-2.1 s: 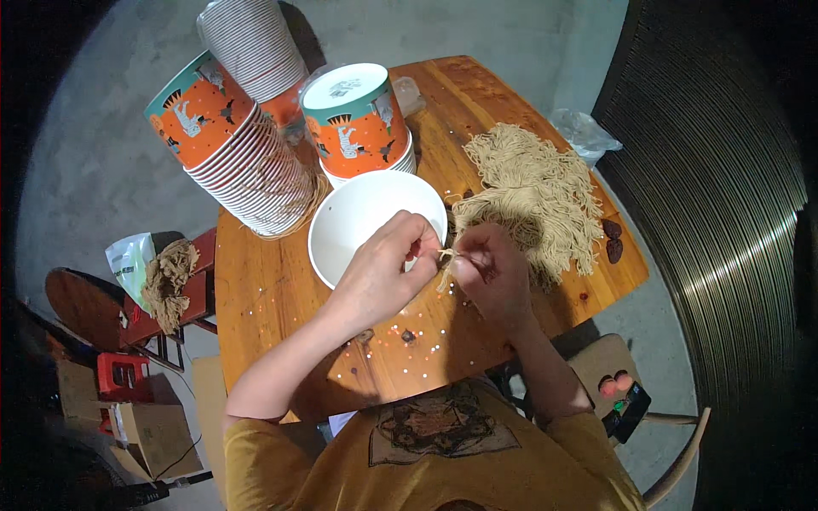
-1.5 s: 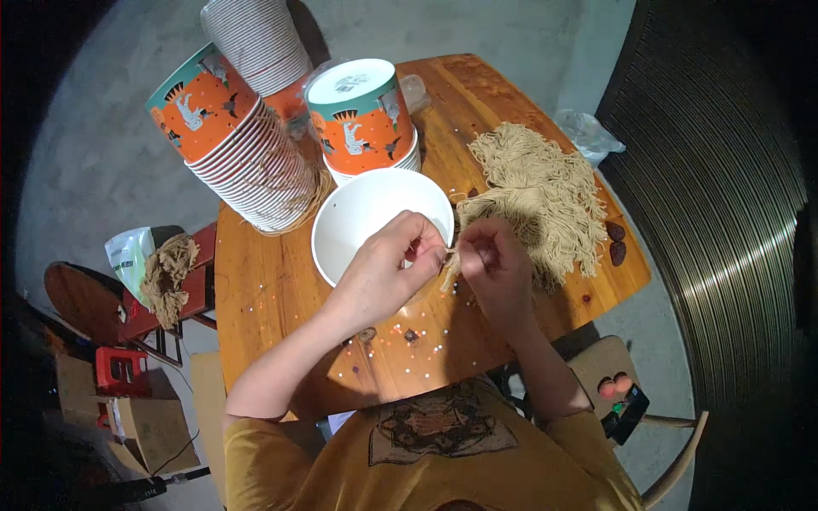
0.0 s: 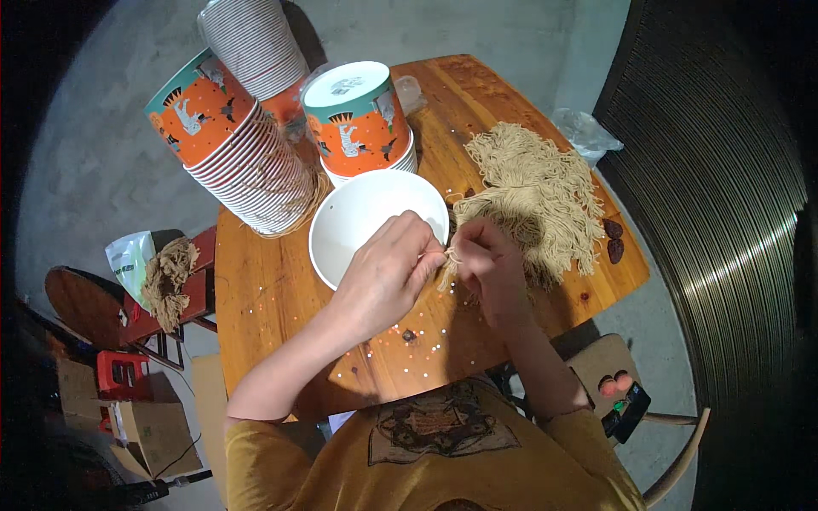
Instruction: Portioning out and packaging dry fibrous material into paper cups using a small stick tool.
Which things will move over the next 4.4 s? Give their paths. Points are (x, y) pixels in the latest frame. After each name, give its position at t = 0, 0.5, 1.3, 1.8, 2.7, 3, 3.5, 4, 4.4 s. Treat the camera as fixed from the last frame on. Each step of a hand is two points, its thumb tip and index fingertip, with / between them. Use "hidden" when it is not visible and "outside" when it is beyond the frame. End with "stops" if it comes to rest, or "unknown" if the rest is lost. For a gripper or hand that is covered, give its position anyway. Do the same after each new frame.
short piece of tan twine: (450, 254) (447, 254) (448, 254) (447, 254) (444, 253) (452, 253) (443, 233) (436, 229) (445, 229)
left hand: (439, 260)/(425, 250) (437, 258)/(426, 249) (440, 261)/(427, 251) (439, 261)/(425, 253) (436, 260)/(424, 254) (433, 257)/(422, 252) (430, 226)/(426, 234) (430, 225)/(427, 232) (432, 238)/(432, 241)
right hand: (457, 247)/(458, 248) (454, 247)/(460, 242) (458, 241)/(461, 244) (455, 250)/(460, 249) (452, 250)/(457, 247) (465, 238)/(466, 235) (462, 243)/(461, 233) (448, 238)/(447, 222) (461, 223)/(463, 222)

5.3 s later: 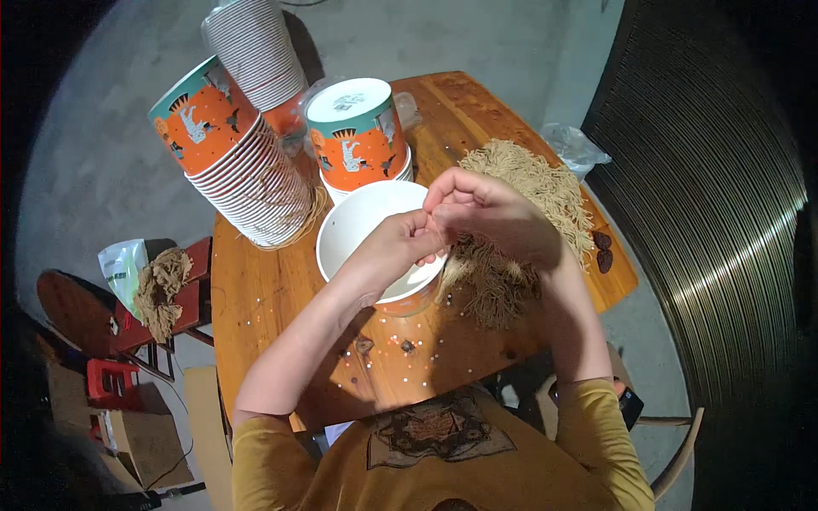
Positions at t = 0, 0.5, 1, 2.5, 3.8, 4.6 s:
short piece of tan twine: (429, 216) (439, 218) (447, 221) (454, 232) (443, 240) (447, 235)
left hand: (447, 235)/(449, 238) (445, 233)/(444, 241) (450, 234)/(446, 240) (446, 246)/(442, 231) (437, 243)/(430, 239) (446, 240)/(437, 224)
right hand: (437, 209)/(430, 210) (444, 195)/(436, 196) (457, 188)/(451, 193) (475, 229)/(475, 218) (452, 244)/(457, 242) (459, 243)/(466, 235)

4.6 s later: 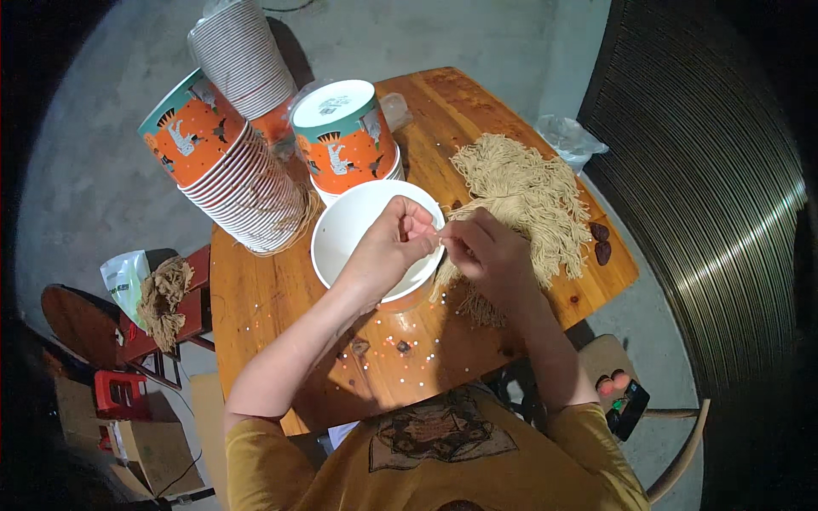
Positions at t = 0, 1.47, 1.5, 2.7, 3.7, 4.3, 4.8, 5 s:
short piece of tan twine: (438, 234) (446, 243) stops
left hand: (437, 238)/(428, 223) (433, 248)/(428, 244) (435, 248)/(428, 244) (431, 250)/(428, 246) (434, 250)/(430, 248) (441, 251)/(433, 245) stops

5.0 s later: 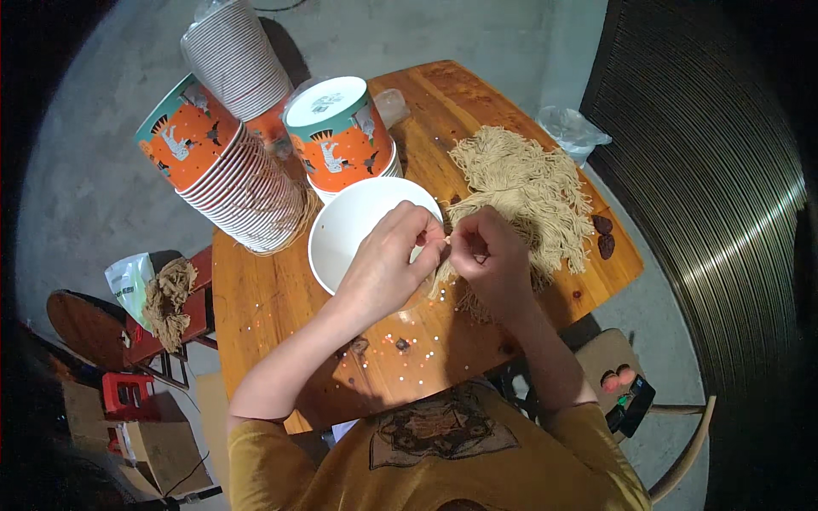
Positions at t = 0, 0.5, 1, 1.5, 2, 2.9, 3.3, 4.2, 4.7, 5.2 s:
left hand: (436, 246)/(427, 238) (433, 254)/(426, 249) (431, 257)/(425, 256) (440, 255)/(430, 251) (442, 257)/(433, 245) (436, 245)/(436, 245) (437, 245)/(435, 249) (435, 248)/(429, 245) (432, 246)/(422, 243) (433, 248)/(421, 245)

